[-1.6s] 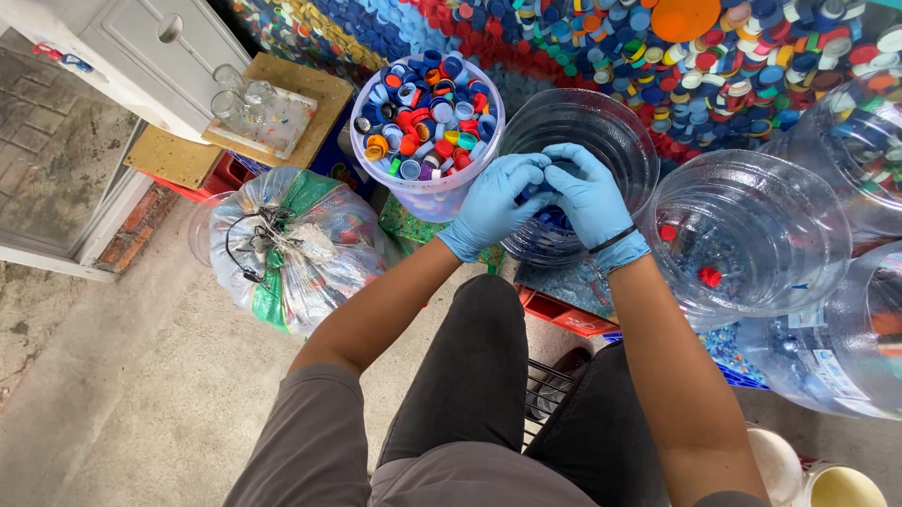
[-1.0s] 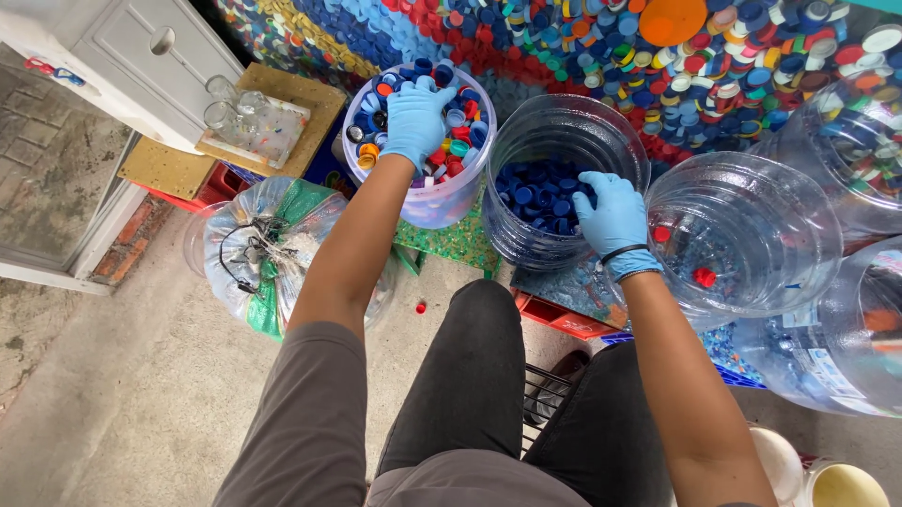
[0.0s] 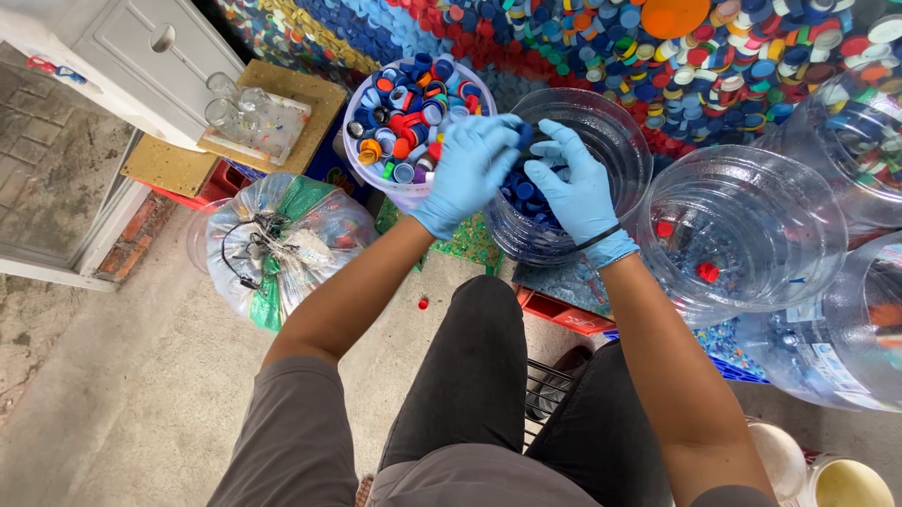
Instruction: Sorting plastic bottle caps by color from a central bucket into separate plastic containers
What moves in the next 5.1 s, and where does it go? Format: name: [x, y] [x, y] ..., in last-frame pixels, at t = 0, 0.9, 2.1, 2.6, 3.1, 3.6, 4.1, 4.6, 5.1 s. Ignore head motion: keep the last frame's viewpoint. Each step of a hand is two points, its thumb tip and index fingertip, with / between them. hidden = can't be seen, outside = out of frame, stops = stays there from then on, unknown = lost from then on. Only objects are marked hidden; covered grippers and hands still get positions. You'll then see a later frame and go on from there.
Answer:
dark blue bottle cap: hidden hidden [520, 98] [563, 176] hidden hidden hidden hidden hidden
left hand: [516, 151]/[515, 146] [411, 87]/[410, 63] [507, 100]/[515, 107] [491, 160]/[499, 152] [429, 105]/[432, 83] [431, 115]/[421, 106] [443, 106]/[421, 99] [518, 143]/[523, 135] [441, 127]/[440, 116]
right hand: [531, 163]/[545, 122] [571, 192]/[576, 170] [542, 173]/[560, 123] [557, 189]/[555, 155] [572, 200]/[574, 173] [569, 198]/[572, 171] [570, 195]/[574, 169] [498, 170]/[517, 113] [565, 183]/[577, 140]

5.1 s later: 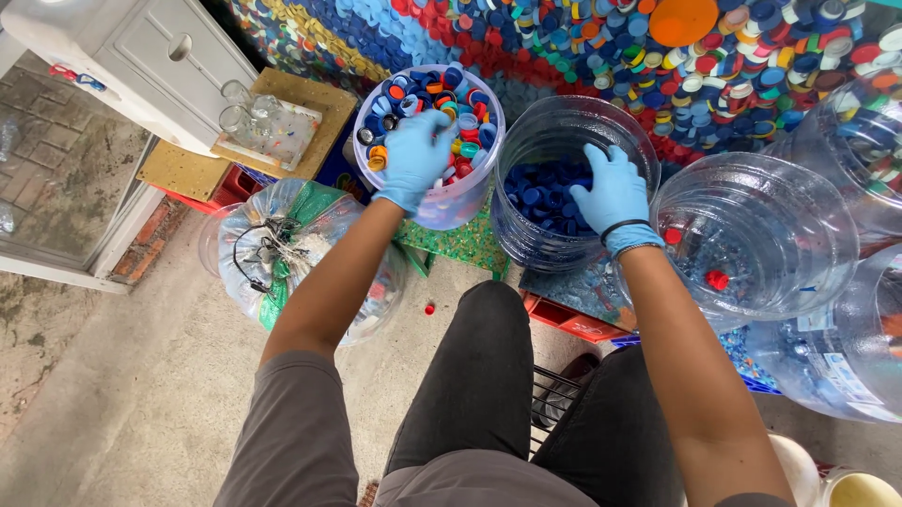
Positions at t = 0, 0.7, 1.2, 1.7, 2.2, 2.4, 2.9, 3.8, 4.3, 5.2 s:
dark blue bottle cap: hidden hidden hidden hidden hidden hidden hidden [467, 149] [472, 151] [526, 166]
yellow bottle cap: hidden hidden hidden hidden hidden hidden hidden hidden [465, 154] [413, 136]
left hand: [451, 134]/[450, 123] [384, 139]/[392, 112] [421, 155]/[423, 124] [423, 160]/[429, 136] [421, 123]/[419, 112] [419, 117]/[420, 103] [447, 124]/[448, 111] [464, 150]/[467, 135] [467, 159]/[468, 133] [420, 138]/[422, 121]
right hand: [573, 189]/[586, 147] [576, 198]/[580, 177] [575, 199]/[579, 178] [572, 197]/[576, 176] [558, 193]/[563, 172] [523, 187]/[529, 161] [467, 180]/[472, 154] [461, 160]/[458, 133] [466, 157]/[465, 132] [524, 178]/[518, 151]

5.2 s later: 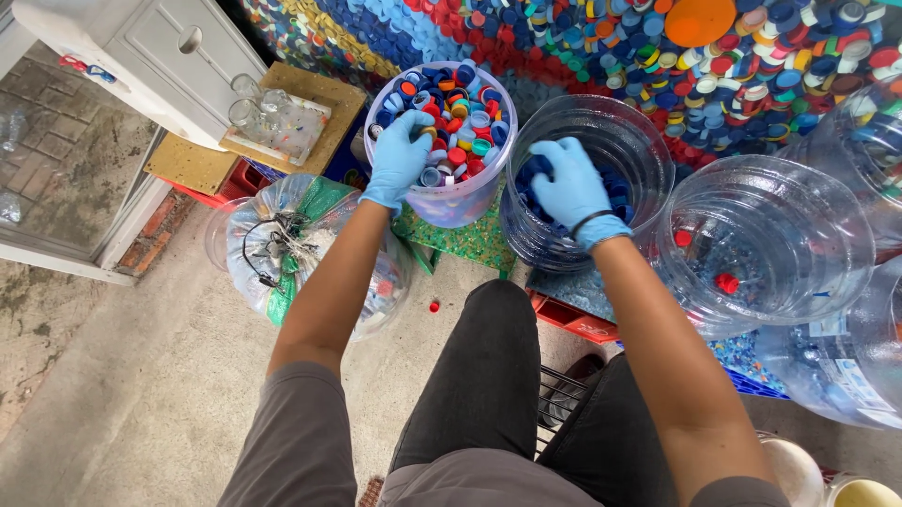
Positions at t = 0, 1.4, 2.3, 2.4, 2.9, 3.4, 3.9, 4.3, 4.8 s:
dark blue bottle cap: hidden hidden [448, 130] [481, 146] hidden hidden hidden hidden hidden
left hand: [432, 136]/[435, 119] [421, 141]/[421, 130] [461, 142]/[446, 125] [496, 158]/[481, 135] [529, 164]/[525, 137] [481, 105]/[501, 78] [493, 98]/[490, 92] [544, 163]/[546, 149] [395, 136]/[396, 110]
right hand: [537, 178]/[532, 151] [501, 188]/[511, 155] [523, 185]/[533, 157] [516, 173]/[524, 151] [552, 181]/[549, 164] [587, 189]/[587, 178] [576, 186]/[583, 166] [533, 177]/[537, 135] [603, 199]/[590, 165]

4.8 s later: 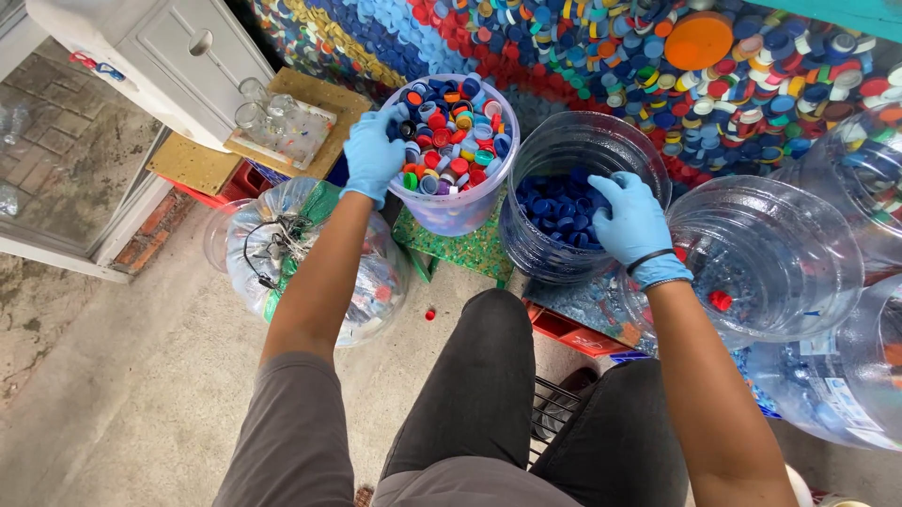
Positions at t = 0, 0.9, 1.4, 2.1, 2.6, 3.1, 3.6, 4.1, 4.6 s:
dark blue bottle cap: hidden [409, 128] [460, 135] [587, 195] hidden hidden hidden hidden hidden
left hand: [400, 142]/[402, 118] [419, 139]/[407, 113] [479, 144]/[465, 122] [455, 146]/[463, 129] [389, 142]/[388, 136] [389, 135]/[390, 121] [399, 116]/[400, 114] [536, 193]/[544, 177] [410, 124]/[424, 115]
right hand: [601, 212]/[589, 178] [584, 217]/[586, 195] [551, 200]/[559, 176] [580, 204]/[581, 178] [621, 207]/[619, 182] [605, 210]/[604, 188] [585, 204]/[590, 184] [541, 185]/[546, 176] [615, 208]/[616, 193]

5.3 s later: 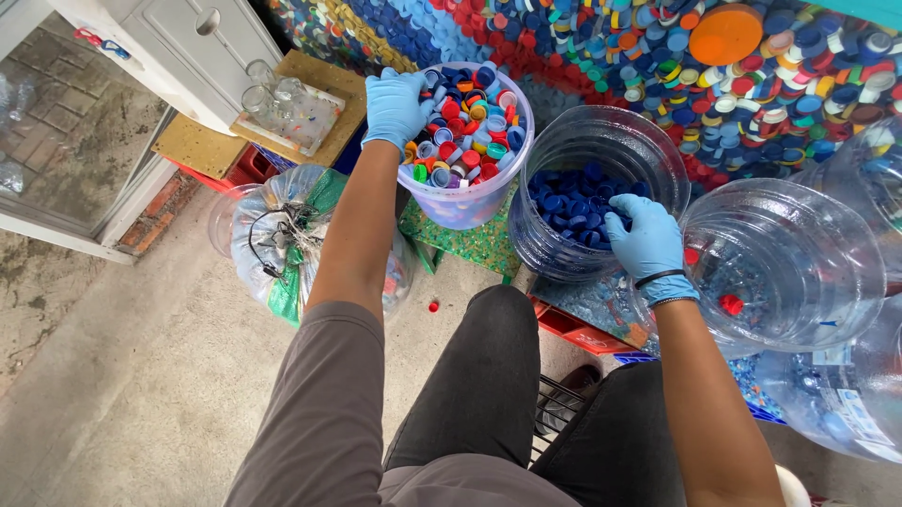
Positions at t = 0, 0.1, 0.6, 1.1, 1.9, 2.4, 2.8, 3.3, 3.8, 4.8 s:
dark blue bottle cap: hidden hidden [430, 124] [434, 103] [557, 180] hidden hidden hidden hidden hidden
left hand: [437, 96]/[420, 94] [426, 83]/[426, 83] [429, 138]/[441, 115] [440, 114]/[442, 81] [553, 200]/[567, 156] [491, 137]/[509, 115] [507, 137]/[512, 132] [559, 196]/[565, 182] [494, 101]/[483, 86] [467, 108]/[480, 104]
right hand: [609, 214]/[612, 198] [610, 215]/[612, 198] [612, 214]/[612, 198] [610, 214]/[611, 198] [556, 181]/[560, 170] [599, 214]/[604, 197] [596, 211]/[604, 194] [560, 180]/[559, 161] [604, 206]/[613, 186] [601, 204]/[610, 186]

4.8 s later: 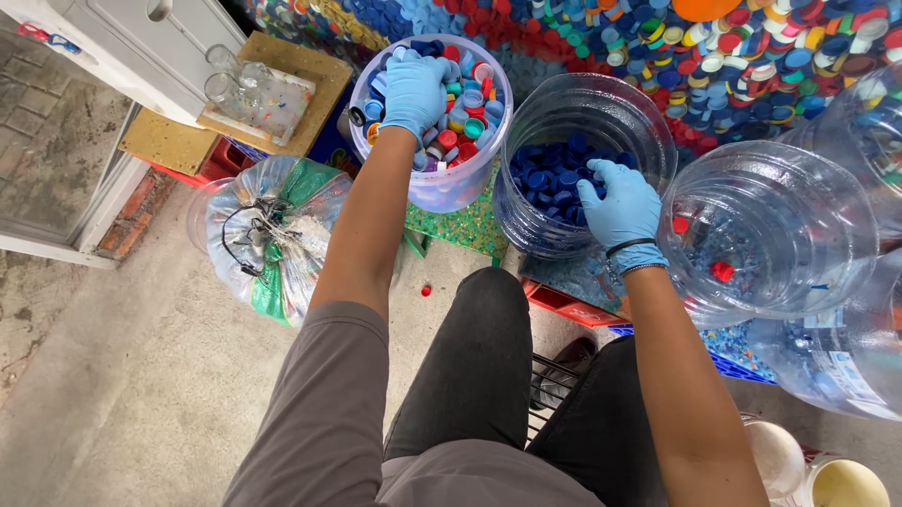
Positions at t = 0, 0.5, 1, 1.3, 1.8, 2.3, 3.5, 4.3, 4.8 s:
left hand: [437, 85]/[450, 80] [436, 79]/[442, 48] [437, 74]/[439, 72] [415, 99]/[440, 82] [452, 88]/[443, 71] [445, 87]/[441, 74] [537, 175]/[545, 136] [438, 77]/[438, 52] [427, 91]/[422, 65]
right hand: [581, 181]/[591, 161] [580, 181]/[589, 163] [579, 181]/[589, 164] [578, 181]/[589, 162] [576, 182]/[588, 164] [577, 182]/[589, 163] [548, 176]/[557, 147] [581, 189]/[590, 165] [591, 187]/[591, 163]

